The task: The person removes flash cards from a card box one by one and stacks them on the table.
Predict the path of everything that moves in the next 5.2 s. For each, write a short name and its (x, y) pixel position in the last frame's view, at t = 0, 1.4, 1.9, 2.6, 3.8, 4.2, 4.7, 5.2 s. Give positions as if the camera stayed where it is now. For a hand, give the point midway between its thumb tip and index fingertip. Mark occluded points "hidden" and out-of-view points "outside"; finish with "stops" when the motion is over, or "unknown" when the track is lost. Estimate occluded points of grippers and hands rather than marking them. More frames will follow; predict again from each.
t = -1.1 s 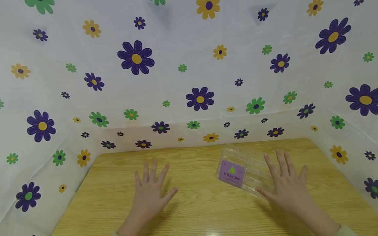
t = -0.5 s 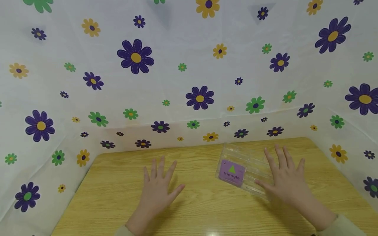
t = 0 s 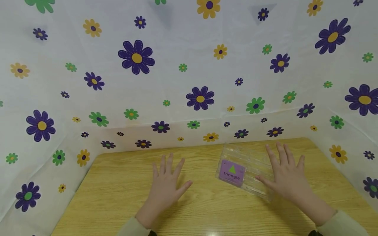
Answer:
clear plastic card box: (248, 172) (248, 172) (249, 171) (247, 172) (235, 173) (232, 173) (227, 173) (224, 173)
purple triangle flash card: (232, 173) (232, 173) (232, 173) (230, 173) (219, 176) (217, 178) (214, 178) (211, 177)
left hand: (182, 166) (206, 161) (210, 159) (214, 156) (210, 153) (209, 153) (205, 154) (202, 154)
right hand: (251, 157) (255, 160) (254, 161) (251, 162) (239, 163) (236, 163) (232, 162) (228, 160)

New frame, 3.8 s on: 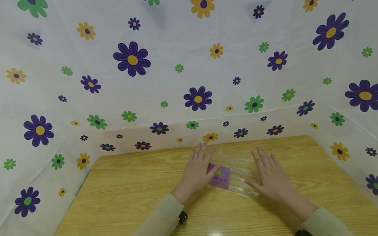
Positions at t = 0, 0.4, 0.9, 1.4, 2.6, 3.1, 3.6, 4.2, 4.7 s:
clear plastic card box: (235, 173) (231, 173) (227, 174) (223, 173) (212, 173) (208, 173) (204, 174) stops
purple triangle flash card: (219, 176) (217, 178) (213, 178) (211, 178) (201, 181) (197, 181) (195, 184) stops
left hand: (209, 153) (208, 154) (205, 154) (201, 154) (190, 160) (186, 160) (183, 163) stops
right hand: (239, 162) (235, 162) (232, 162) (228, 160) (216, 161) (208, 162) (205, 165) (202, 167) (202, 167)

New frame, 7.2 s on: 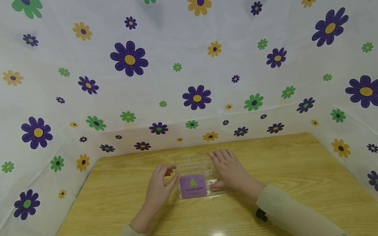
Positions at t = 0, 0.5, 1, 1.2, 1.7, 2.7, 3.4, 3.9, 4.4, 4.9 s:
purple triangle flash card: (193, 186) (193, 186) (193, 186) (193, 186) (193, 186) (191, 185) (190, 184) (188, 180) (185, 179) (180, 178)
left hand: (173, 168) (174, 171) (174, 173) (175, 173) (176, 175) (175, 174) (173, 172) (171, 169) (168, 168) (163, 168)

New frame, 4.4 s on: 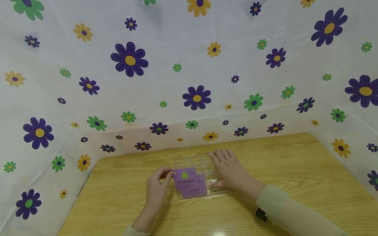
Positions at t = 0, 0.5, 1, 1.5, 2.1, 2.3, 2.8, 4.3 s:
purple triangle flash card: (185, 179) (180, 178) (174, 180) (168, 182) (164, 185) (164, 186) (163, 189) (165, 193)
left hand: (169, 168) (163, 168) (158, 168) (152, 170) (148, 172) (148, 174) (148, 176) (150, 179)

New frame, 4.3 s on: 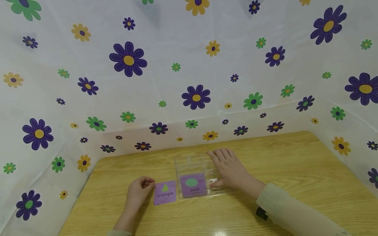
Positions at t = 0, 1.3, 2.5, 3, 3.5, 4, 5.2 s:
left hand: (150, 179) (148, 176) (155, 174) (158, 174) (162, 175) (166, 175) (173, 177)

